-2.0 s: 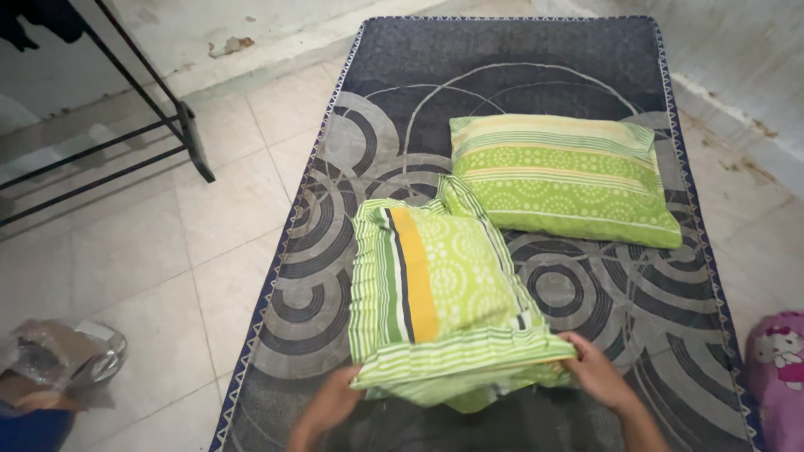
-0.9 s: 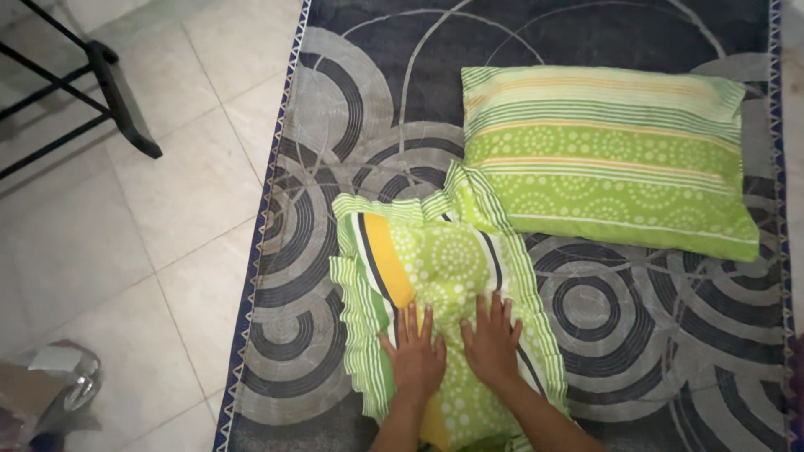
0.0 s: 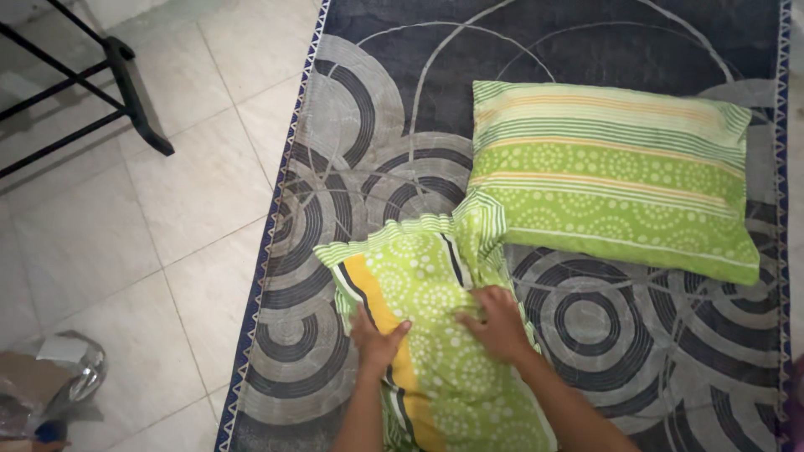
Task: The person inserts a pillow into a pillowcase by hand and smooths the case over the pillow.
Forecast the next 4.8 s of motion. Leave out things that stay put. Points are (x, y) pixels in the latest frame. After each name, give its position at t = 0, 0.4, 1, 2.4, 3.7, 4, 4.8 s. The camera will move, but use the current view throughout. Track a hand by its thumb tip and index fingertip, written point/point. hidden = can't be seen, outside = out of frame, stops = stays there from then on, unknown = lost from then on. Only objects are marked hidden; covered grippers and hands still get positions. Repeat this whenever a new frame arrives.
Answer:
pillow in green ruffled pillowcase with orange and black stripes: (442, 349) (433, 335) (443, 335) (408, 259) (415, 254) (422, 262) (438, 331)
left hand: (408, 324)/(359, 301) (372, 312)/(366, 310) (376, 331)/(383, 331) (406, 272)/(394, 248) (399, 206)/(381, 186) (388, 238)/(377, 211) (398, 384)/(394, 372)
right hand: (462, 317)/(473, 291) (497, 284)/(493, 287) (512, 315)/(511, 323) (419, 264)/(433, 232) (419, 196)/(430, 172) (480, 242)/(479, 223) (560, 351)/(559, 334)

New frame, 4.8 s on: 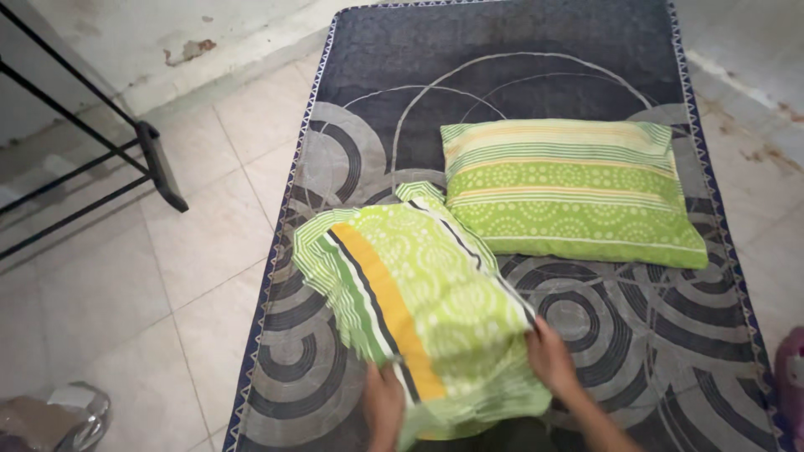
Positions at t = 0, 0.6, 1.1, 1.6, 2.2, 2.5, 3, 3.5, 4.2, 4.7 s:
pillow in green ruffled pillowcase with orange and black stripes: (425, 314) (416, 242) (429, 233) (413, 167) (448, 331) (433, 313) (428, 298) (425, 264) (426, 242) (415, 234)
left hand: (389, 359)/(386, 352) (363, 249)/(353, 217) (332, 204)/(340, 185) (279, 107)/(284, 60) (420, 398)/(417, 396) (414, 302)/(379, 295) (387, 290)/(353, 292) (413, 303)/(404, 283) (400, 212)/(388, 189) (380, 216)/(368, 196)
right hand: (531, 329)/(531, 316) (494, 232)/(500, 198) (529, 178)/(516, 158) (545, 63)/(531, 39) (564, 408)/(556, 389) (472, 287)/(485, 260) (466, 266)/(474, 272) (436, 253)/(441, 228) (428, 228)/(437, 211) (420, 214)/(427, 199)

